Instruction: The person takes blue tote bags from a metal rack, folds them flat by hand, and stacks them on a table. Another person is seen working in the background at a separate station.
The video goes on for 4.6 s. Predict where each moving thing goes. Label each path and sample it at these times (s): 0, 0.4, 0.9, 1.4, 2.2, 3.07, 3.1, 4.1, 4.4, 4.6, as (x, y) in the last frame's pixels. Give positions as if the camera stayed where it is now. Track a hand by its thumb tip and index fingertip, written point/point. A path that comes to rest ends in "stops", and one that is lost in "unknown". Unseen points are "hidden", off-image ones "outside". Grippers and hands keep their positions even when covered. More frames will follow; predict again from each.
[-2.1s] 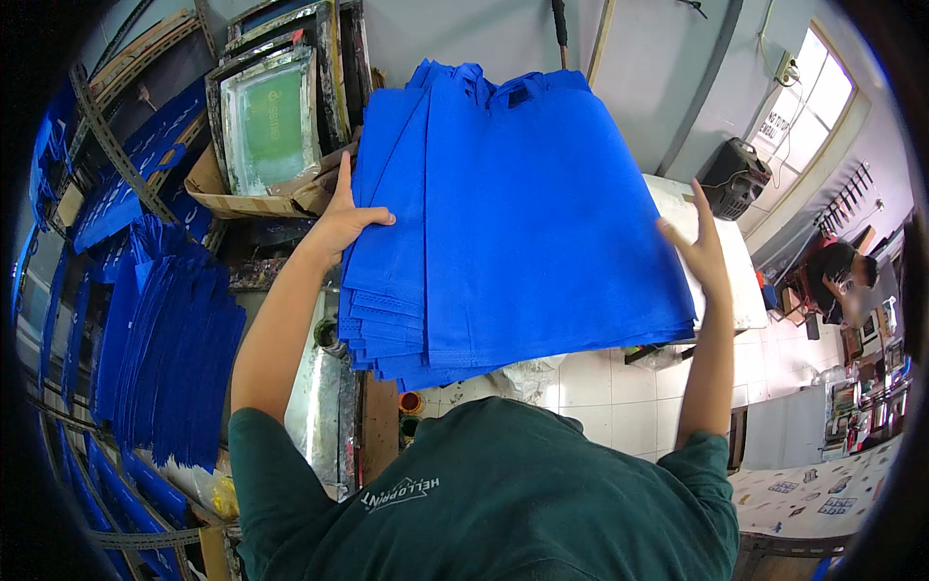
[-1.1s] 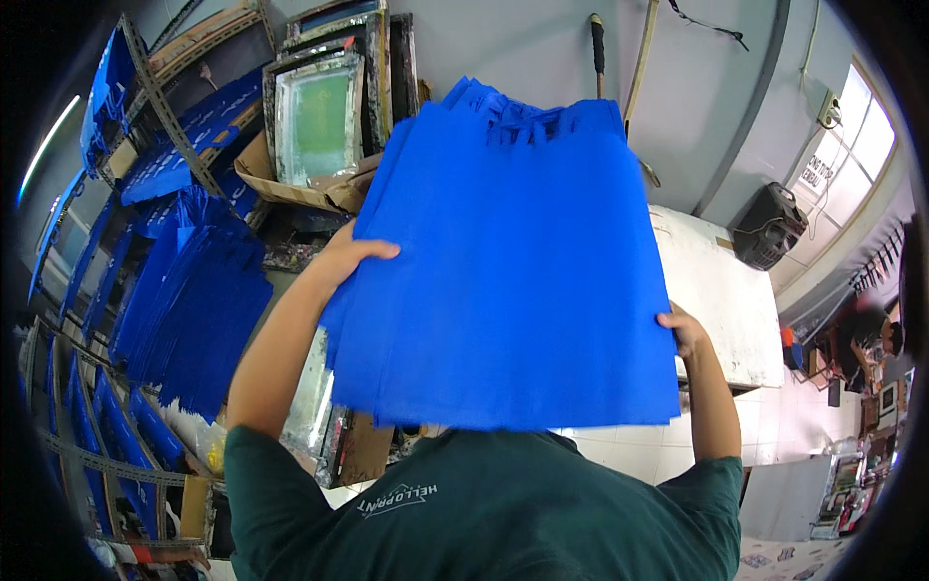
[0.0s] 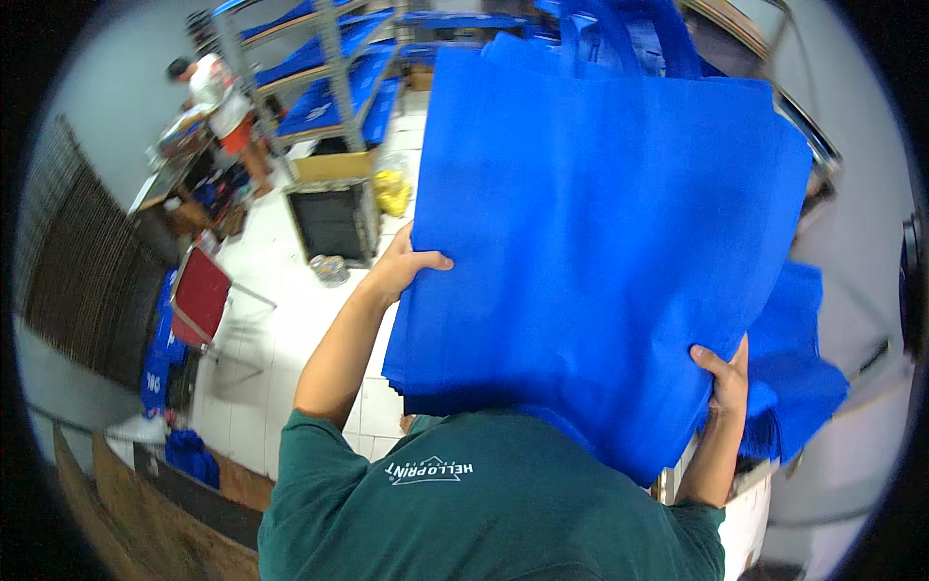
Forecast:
stack of blue tote bags: (581, 247) (336, 204) (290, 275) (266, 202) (163, 154) (170, 175) (170, 173) (175, 190) (174, 167) (174, 167)
left hand: (445, 268)/(449, 225) (285, 293)/(280, 281) (247, 262)/(218, 229) (242, 207)/(226, 202) (150, 121)/(149, 119) (140, 180)/(137, 188) (139, 179)/(137, 187) (154, 198)/(147, 207) (182, 152)/(174, 151) (210, 144)/(212, 134)
right hand: (693, 357)/(719, 309) (326, 209)/(317, 141) (266, 239)/(239, 247) (244, 181)/(231, 193) (205, 147)/(209, 159) (178, 134)/(178, 138) (176, 133)/(176, 137) (208, 156)/(215, 154) (233, 171)/(244, 169) (245, 207)/(257, 210)

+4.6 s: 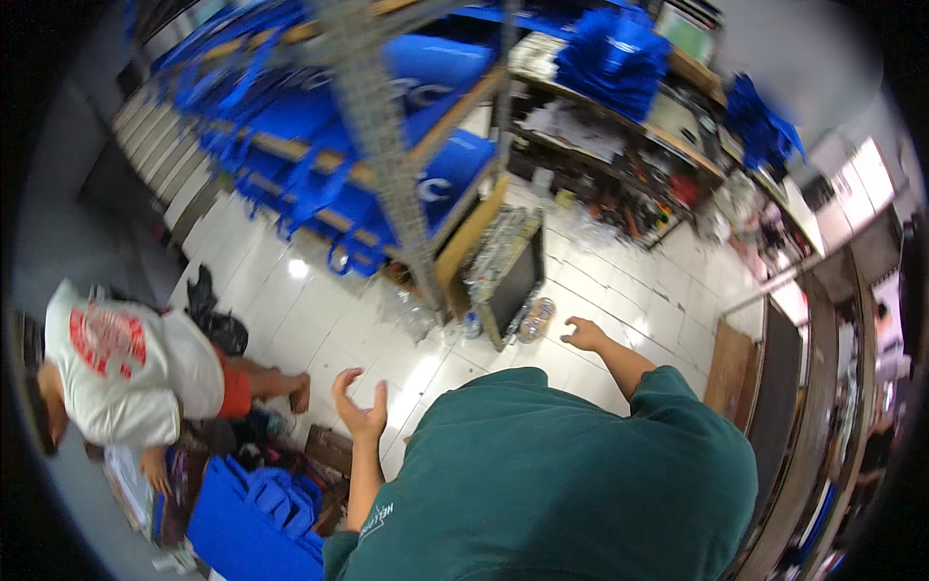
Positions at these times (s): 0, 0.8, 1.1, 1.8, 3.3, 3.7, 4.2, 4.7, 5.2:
stack of blue tote bags: (762, 119) (762, 119) (762, 119) (762, 119) (749, 122) (742, 115) (741, 114) (740, 108) (752, 77)
left hand: (378, 387)/(347, 374) (586, 276)/(575, 257) (672, 217)/(660, 206) (778, 145)/(765, 140) (765, 100)/(759, 90) (761, 111)/(756, 102) (769, 118)/(764, 110) (790, 144)/(786, 138) (792, 132)/(794, 139)
right hand: (560, 344)/(566, 328) (678, 377)/(682, 381) (711, 354)/(710, 362) (798, 289)/(796, 294) (793, 128)/(787, 132) (782, 118)/(787, 123) (786, 118)/(779, 123) (790, 111)/(784, 109) (817, 81)/(812, 76)

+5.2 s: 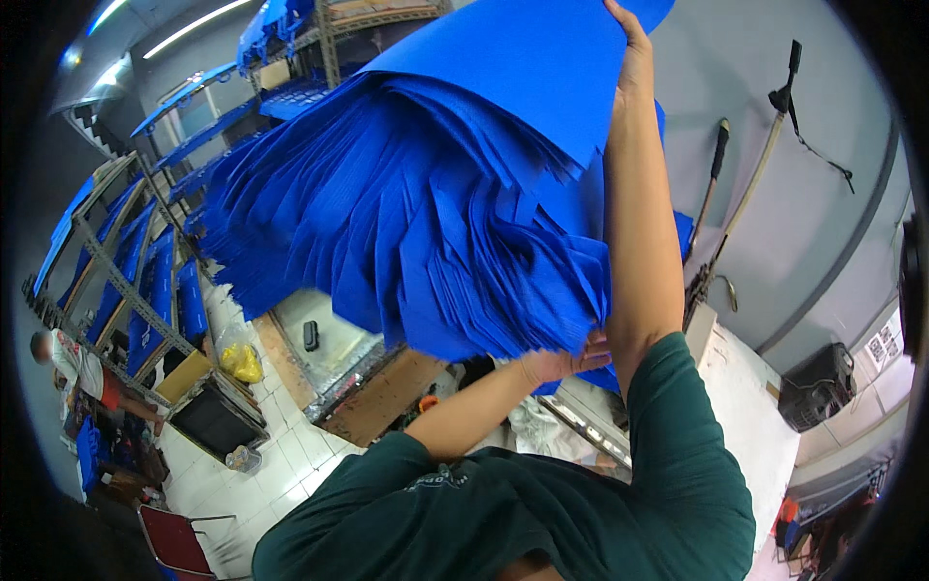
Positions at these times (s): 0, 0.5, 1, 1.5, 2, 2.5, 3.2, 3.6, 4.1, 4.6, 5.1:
stack of blue tote bags: (436, 167) (109, 328) (151, 459) (141, 479) (104, 413) (83, 412) (63, 435) (63, 440) (71, 444) (61, 420) hidden
left hand: (567, 302)/(613, 318) (238, 303)/(274, 267) (120, 531)/(129, 514) (151, 518)/(161, 517) (113, 444)/(112, 449) (95, 440)/(95, 444) (77, 456)/(78, 463) (73, 463)/(75, 468) (84, 471)/(88, 481) (72, 423)/(67, 421) (118, 426)/(124, 412)

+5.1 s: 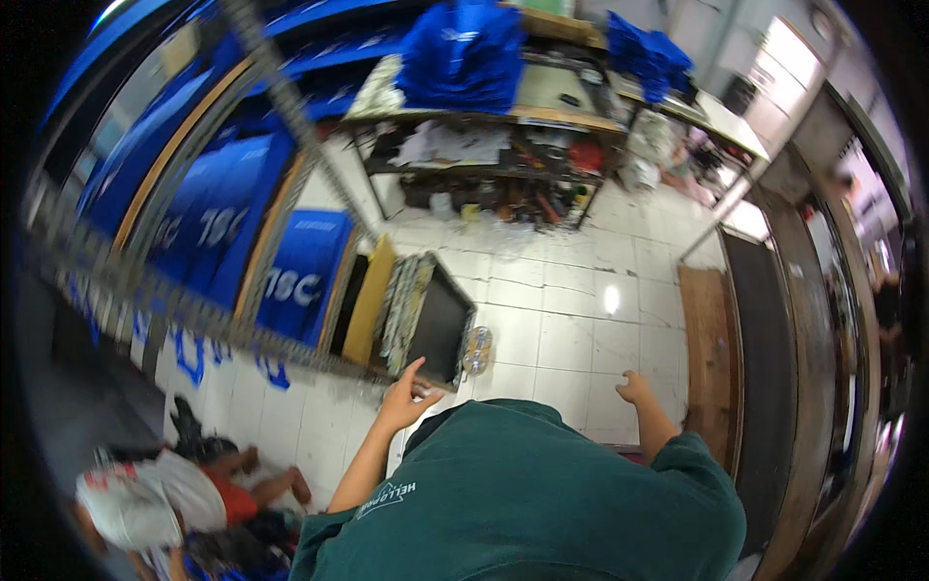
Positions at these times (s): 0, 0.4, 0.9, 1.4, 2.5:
left hand: (439, 399)/(418, 362) (466, 331)/(448, 318) (576, 206)/(563, 197) (665, 113)/(651, 109) (649, 36)/(650, 42)
right hand: (613, 388)/(622, 374) (622, 407)/(631, 399) (666, 315)/(671, 314) (706, 274)/(707, 277) (688, 75)/(687, 68)

